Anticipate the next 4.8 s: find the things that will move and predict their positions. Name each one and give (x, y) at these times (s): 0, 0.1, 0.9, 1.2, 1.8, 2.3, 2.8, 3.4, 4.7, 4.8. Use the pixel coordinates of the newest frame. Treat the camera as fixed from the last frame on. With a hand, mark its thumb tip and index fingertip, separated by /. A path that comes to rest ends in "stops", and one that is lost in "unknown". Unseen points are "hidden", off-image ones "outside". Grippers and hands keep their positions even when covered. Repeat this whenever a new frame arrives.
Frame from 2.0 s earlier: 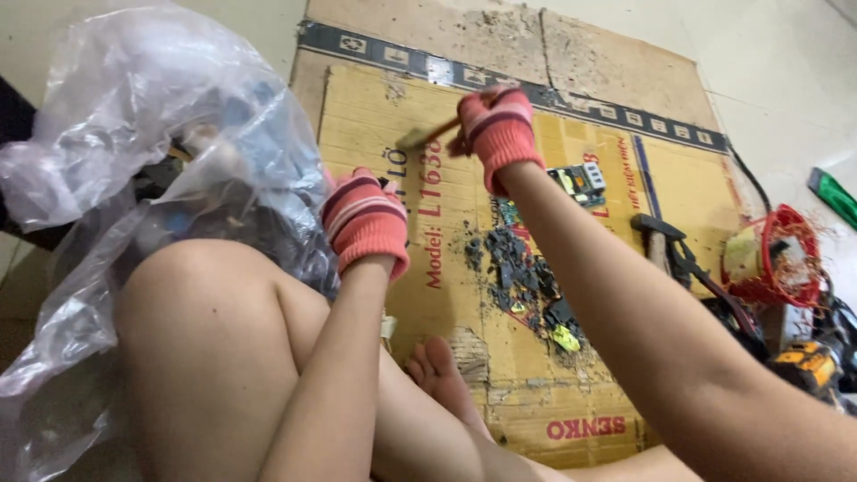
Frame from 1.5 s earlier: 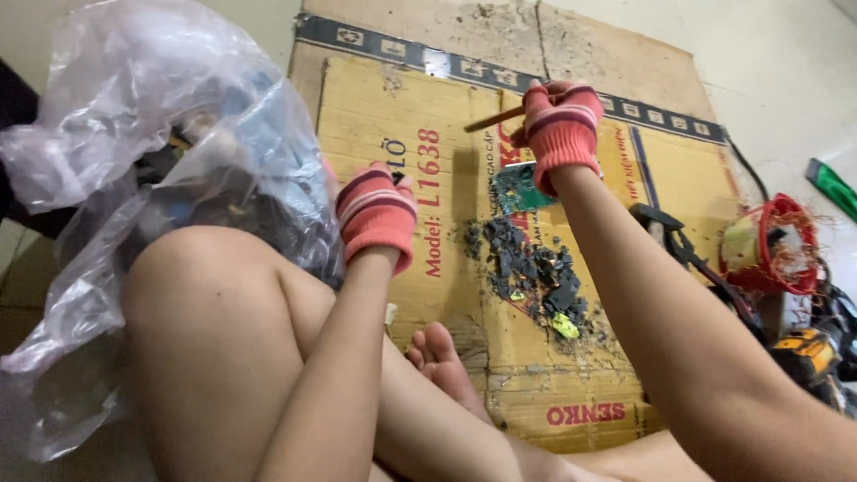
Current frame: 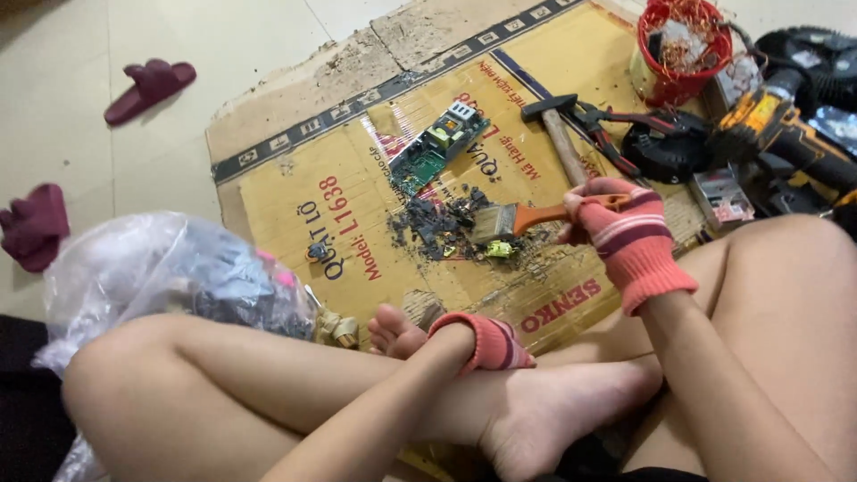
orange-handled paintbrush: (522, 218) (539, 219) (518, 285) (486, 293) (461, 268) (431, 230) (419, 225) (393, 207) (424, 198) (410, 203)
left hand: (519, 358)/(499, 359) (512, 354)/(484, 356) (455, 311)/(431, 327) (455, 307)/(438, 327) (436, 316)/(434, 334) (413, 317)/(431, 343) (399, 303)/(436, 328) (425, 261)/(431, 263) (461, 287)/(460, 289) (464, 287)/(462, 288)
right hand: (571, 199)/(572, 196) (588, 199)/(588, 199) (546, 277)/(522, 273) (501, 287)/(476, 267) (477, 257)/(469, 244) (441, 216)/(438, 213) (434, 217)/(432, 201) (401, 193)/(404, 186) (416, 190)/(409, 186) (411, 192)/(407, 191)

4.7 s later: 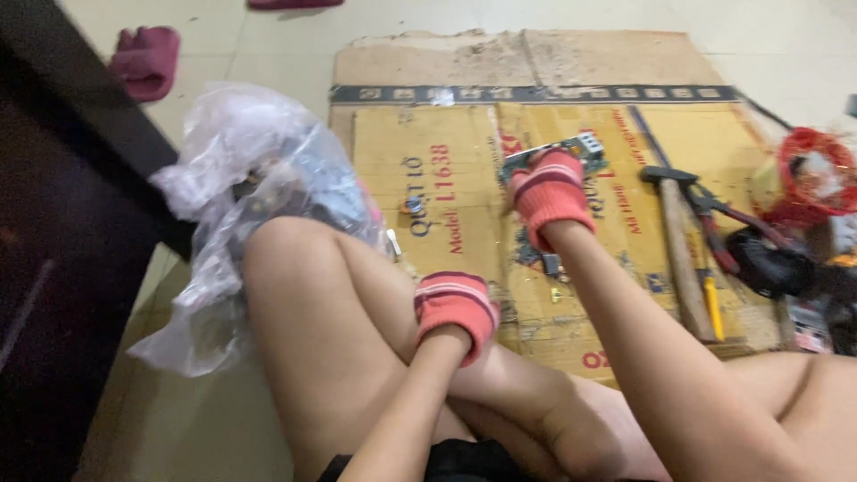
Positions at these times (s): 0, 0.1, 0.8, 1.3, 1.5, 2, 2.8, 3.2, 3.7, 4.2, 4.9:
orange-handled paintbrush: (513, 195) (498, 195) (493, 215) (546, 231) (546, 232) (547, 231) (547, 234) (539, 239) (524, 212) (540, 197) (511, 207)
left hand: (515, 287)/(510, 289) (518, 288)/(513, 289) (525, 303)/(518, 306) (532, 330)/(524, 329) (528, 336)/(519, 336) (524, 343)/(514, 342) (507, 343)/(495, 341) (506, 296)/(499, 311) (486, 265)/(485, 275) (474, 315)/(460, 313) (501, 328)/(497, 332)
right hand: (511, 186)/(502, 180) (506, 186)/(498, 184) (504, 200)/(511, 209) (558, 236)/(558, 230) (561, 234)/(557, 229) (559, 235)/(555, 229) (561, 238)/(558, 230) (555, 246)/(549, 238) (543, 219)/(540, 208) (566, 194)/(563, 189) (534, 213)/(526, 203)

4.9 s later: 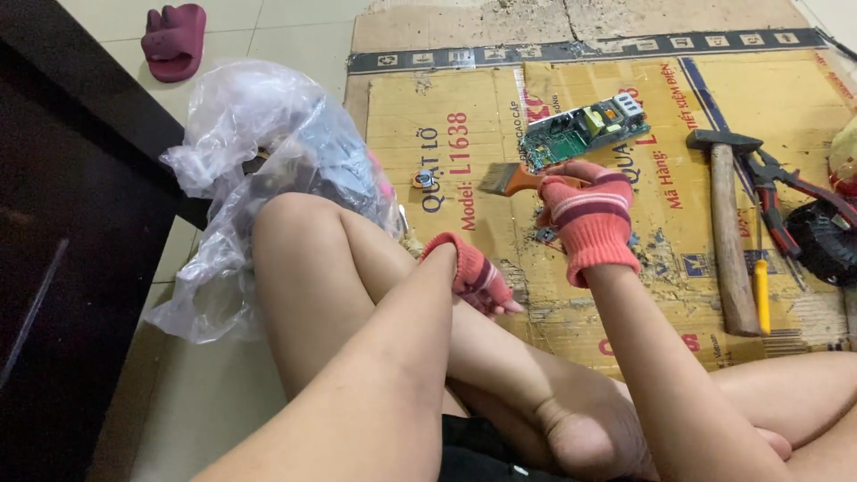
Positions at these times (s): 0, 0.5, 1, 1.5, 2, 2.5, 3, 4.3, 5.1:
orange-handled paintbrush: (520, 181) (579, 206) (549, 199) (516, 206) (526, 181) (512, 162) (567, 172) (567, 257) (661, 213)
small yellow-taped transformer coil: (424, 178) (424, 178) (424, 178) (424, 178) (424, 178) (424, 178) (424, 178) (424, 178) (544, 197)
left hand: (513, 307)/(510, 310) (515, 306)/(510, 309) (500, 285)/(501, 296) (504, 283)/(506, 298) (511, 290)/(506, 299) (511, 260)/(491, 264) (515, 241)/(506, 250) (440, 169)/(450, 171) (521, 173)/(534, 173)
right hand: (545, 188)/(538, 176) (606, 196)/(611, 185) (587, 201)/(592, 186) (540, 198)/(545, 187) (557, 177)/(561, 165) (533, 155)/(531, 148) (582, 161)/(584, 160) (604, 257)/(601, 248) (598, 279)/(626, 221)

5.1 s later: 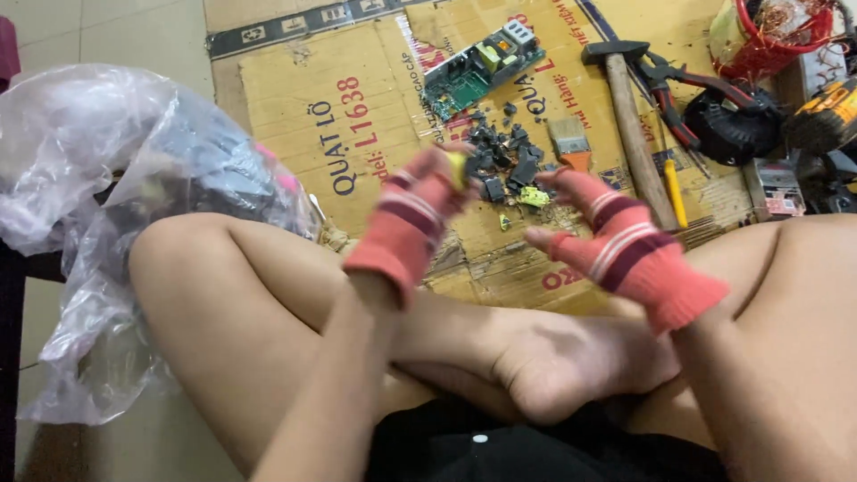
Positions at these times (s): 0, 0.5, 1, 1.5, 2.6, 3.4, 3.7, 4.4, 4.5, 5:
small yellow-taped transformer coil: (457, 170) (546, 205) (559, 205) (564, 207) (525, 226) (529, 212) (533, 214) (524, 220) (523, 221) (518, 228)
left hand: (430, 148)/(445, 145) (534, 186)/(530, 177) (542, 204)/(547, 193) (544, 204)/(550, 201) (498, 202)/(514, 231) (506, 180)/(513, 211) (513, 185)/(518, 215) (504, 192)/(500, 221) (506, 193)/(502, 219) (500, 209)/(486, 228)
right hand: (531, 240)/(544, 172) (546, 229)/(555, 212) (573, 225)/(570, 231) (579, 215)/(585, 208) (574, 182)/(572, 185) (540, 211)/(527, 224) (539, 213)/(534, 227) (535, 209)/(523, 238) (537, 206)/(525, 246) (527, 217)/(523, 236)

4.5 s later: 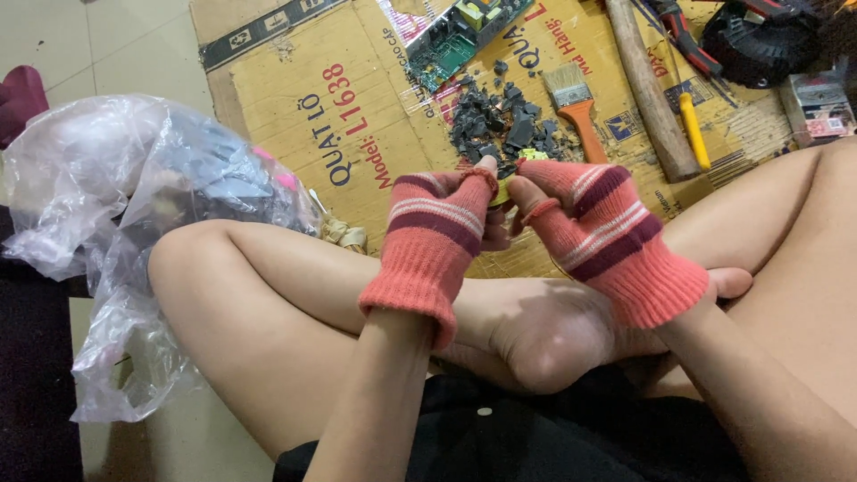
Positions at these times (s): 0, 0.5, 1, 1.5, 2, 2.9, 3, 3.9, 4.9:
small yellow-taped transformer coil: (501, 191) (499, 199) (494, 196) (471, 195) (488, 189) (501, 195) (500, 197) (513, 202) (516, 184)
left hand: (491, 161)/(495, 190) (487, 179)/(482, 201) (485, 178)/(490, 195) (456, 179)/(472, 201) (473, 174)/(475, 210) (487, 178)/(502, 207) (483, 176)/(497, 206) (488, 181)/(506, 211) (484, 164)/(529, 207)
right hand: (516, 172)/(512, 217) (510, 186)/(512, 207) (494, 187)/(510, 231) (502, 197)/(500, 187) (497, 207)/(508, 199) (534, 198)/(532, 197) (521, 205)/(521, 194) (552, 177)/(546, 182) (544, 197)/(533, 181)

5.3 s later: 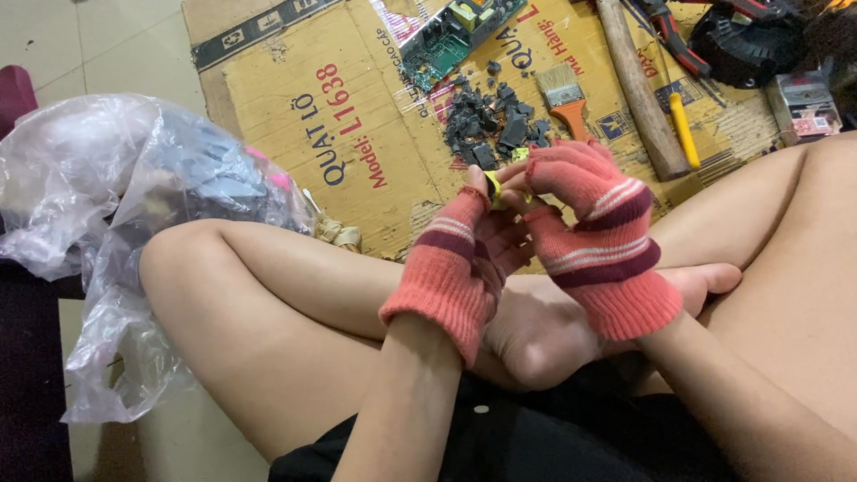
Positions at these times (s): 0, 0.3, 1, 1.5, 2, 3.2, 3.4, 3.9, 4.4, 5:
small yellow-taped transformer coil: (494, 189) (507, 192) (519, 233) (510, 186) (561, 230) (492, 223) (495, 197) (499, 203) (498, 230) (510, 223)
left hand: (470, 168)/(522, 164) (495, 174)/(521, 187) (533, 246)/(527, 259) (492, 183)/(509, 186) (545, 236)/(551, 227) (468, 187)/(484, 219) (480, 187)/(497, 184) (504, 187)/(498, 198) (505, 226)/(504, 235) (524, 240)/(509, 210)
right hand: (518, 203)/(508, 195) (529, 203)/(534, 201) (577, 151)/(576, 139) (557, 148)/(543, 153) (615, 124)/(615, 135) (515, 217)/(508, 227) (520, 190)/(511, 197) (514, 226)/(511, 235) (551, 209)/(543, 216) (552, 156)/(543, 141)

